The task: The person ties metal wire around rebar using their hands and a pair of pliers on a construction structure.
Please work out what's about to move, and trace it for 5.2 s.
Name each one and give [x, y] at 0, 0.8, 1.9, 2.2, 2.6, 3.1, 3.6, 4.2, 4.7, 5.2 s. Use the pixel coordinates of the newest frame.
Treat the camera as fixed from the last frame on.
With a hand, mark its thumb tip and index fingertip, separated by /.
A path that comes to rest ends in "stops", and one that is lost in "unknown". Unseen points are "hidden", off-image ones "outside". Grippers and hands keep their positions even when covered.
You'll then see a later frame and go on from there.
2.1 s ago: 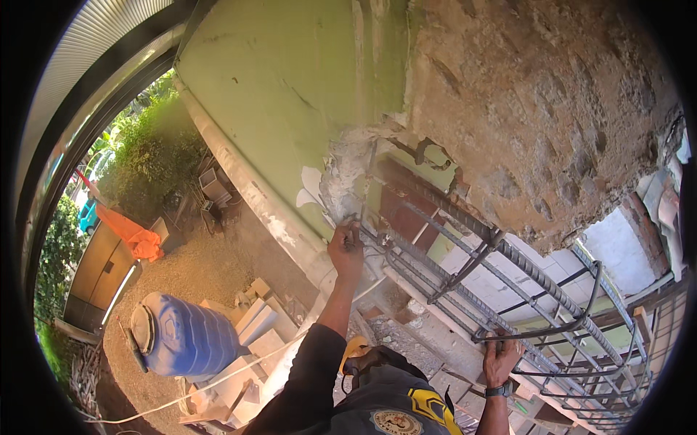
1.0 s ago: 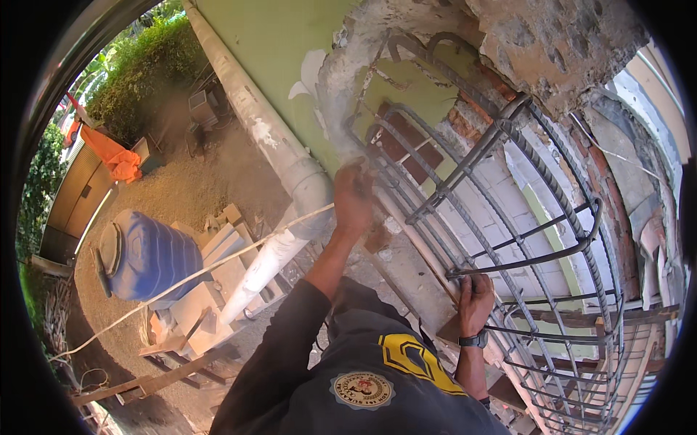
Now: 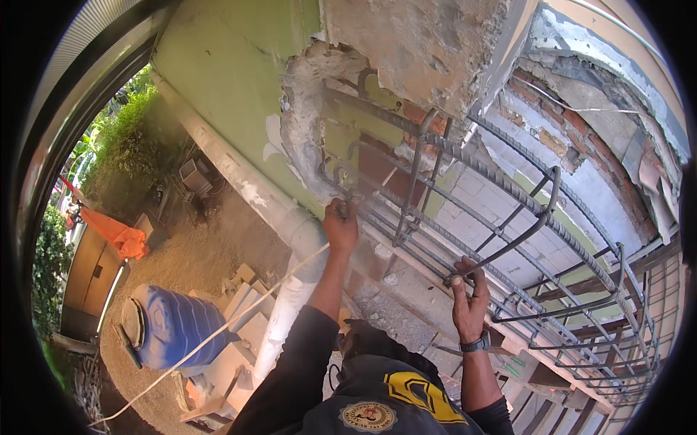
thin metal tie wire: [344, 209] [351, 213] [373, 211] [367, 245] [326, 257] [327, 220] [332, 211] [324, 172] [330, 171] [331, 176]
left hand: [352, 199]/[347, 208] [362, 206]/[353, 216] [366, 210]/[355, 215] [356, 247]/[344, 251] [338, 269]/[328, 272] [314, 219]/[318, 220] [319, 190]/[328, 192] [325, 181]/[325, 166] [329, 182]/[326, 166] [334, 192]/[326, 171]
right hand: [458, 277]/[462, 266] [479, 281]/[471, 275] [485, 305]/[498, 297] [370, 280]/[392, 259] [358, 215]/[346, 228] [334, 218]/[330, 227] [335, 211]/[338, 210] [374, 237]/[391, 222] [378, 239]/[390, 225] [381, 236]/[389, 226]

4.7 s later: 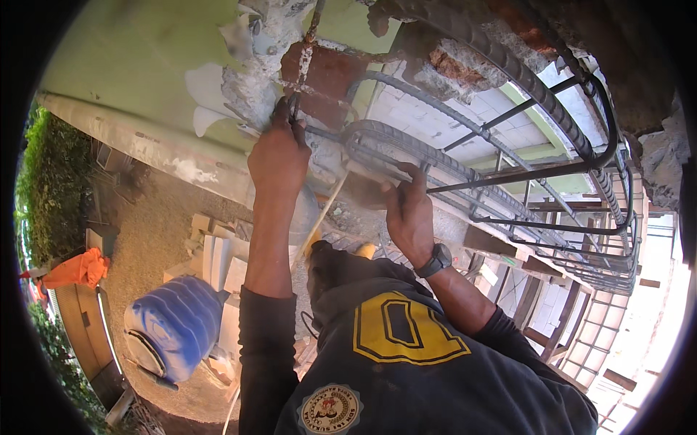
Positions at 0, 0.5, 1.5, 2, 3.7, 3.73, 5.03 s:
thin metal tie wire: [294, 109] [296, 114] [305, 161] [321, 170] [315, 130] stops
left hand: [298, 126]/[284, 103] [307, 137]/[284, 109] [323, 150]/[295, 132] [311, 156]/[295, 133] [333, 181]/[307, 142] [334, 180]/[308, 143] [340, 174]/[314, 142]
right hand: [391, 190]/[401, 167] [391, 182]/[399, 169] [384, 185]/[392, 181] [332, 150]/[338, 155] [322, 124]/[319, 114] [321, 123]/[318, 113] [327, 121]/[327, 115]

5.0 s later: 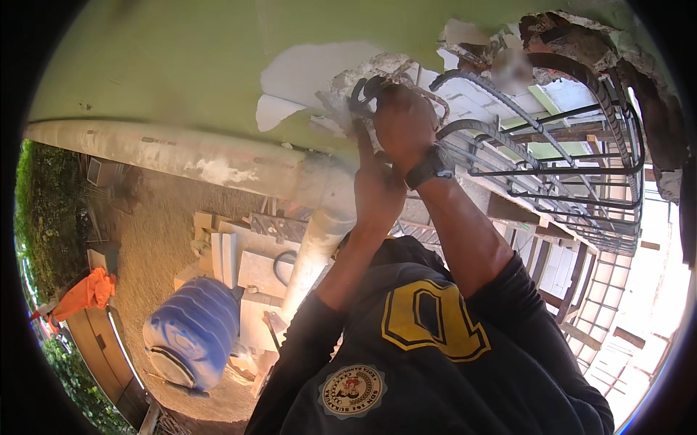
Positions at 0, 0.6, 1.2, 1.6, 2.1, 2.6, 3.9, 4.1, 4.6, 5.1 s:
left hand: [404, 161]/[370, 129] [392, 165]/[366, 133] [367, 136]/[376, 123] [383, 140]/[378, 125] [359, 131]/[372, 120] [358, 128]/[372, 116] [354, 121]/[378, 113] [360, 123]/[387, 109] [361, 135]/[375, 126] [364, 134]/[371, 134]
right hand: [383, 107]/[381, 100] [385, 113]/[379, 99] [379, 112]/[379, 96] [381, 119]/[387, 101] [386, 106]/[381, 98] [388, 128]/[386, 97] [392, 115]/[381, 99] [388, 119]/[385, 93] [383, 128]/[378, 114] [381, 145]/[378, 129]

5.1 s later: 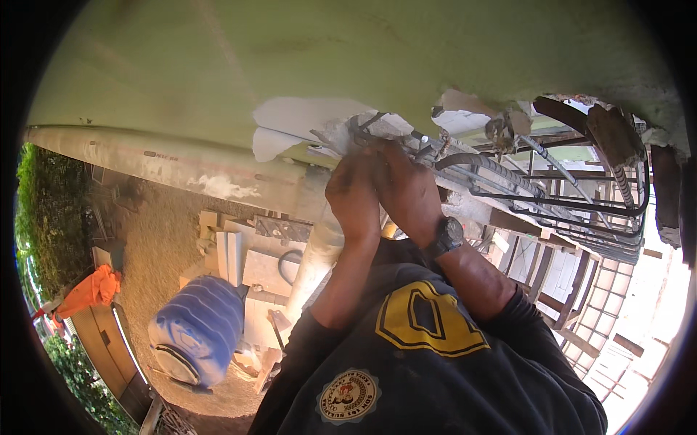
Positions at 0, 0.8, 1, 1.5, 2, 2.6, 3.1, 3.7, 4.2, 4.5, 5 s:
thin metal tie wire: [368, 144] [365, 146] [361, 148] [368, 166] [403, 160] [391, 170] [356, 155] [303, 151] [303, 155] [270, 146] hidden
left hand: [363, 155]/[370, 153] [364, 174]/[372, 162] [360, 171]/[366, 167] [372, 172]/[356, 165] [360, 169]/[349, 150] [365, 131]/[357, 99] [359, 104]/[332, 97] [299, 101]/[289, 82] [301, 105]/[282, 87] [267, 94]/[252, 81] [234, 97]/[214, 70]
right hand: [379, 166]/[377, 150] [371, 157]/[380, 149] [371, 149]/[381, 144] [372, 162]/[379, 151] [340, 167]/[342, 161] [434, 233]/[433, 236] [466, 247]/[465, 245] [529, 217]/[533, 210] [518, 198]/[519, 192] [514, 196]/[514, 188] [498, 243]/[496, 245]

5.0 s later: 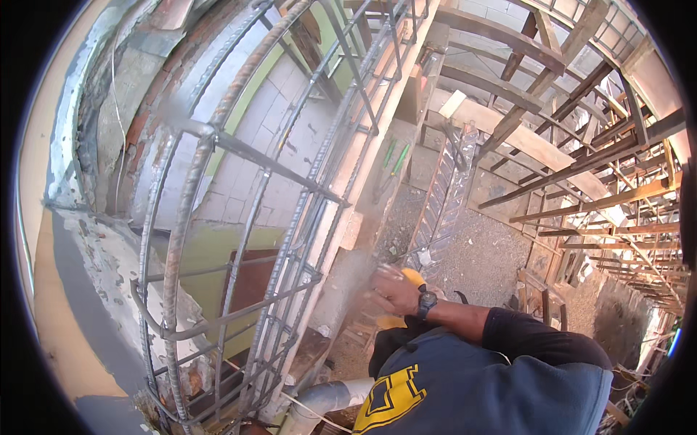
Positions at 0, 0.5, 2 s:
green-handled pliers: [390, 172] [390, 175] [302, 410]
left hand: [253, 416]/[239, 421] [230, 375]/[218, 381] [259, 407]/[249, 405]
right hand: [368, 294]/[374, 290] [396, 167]/[388, 166] [321, 406]/[323, 398]

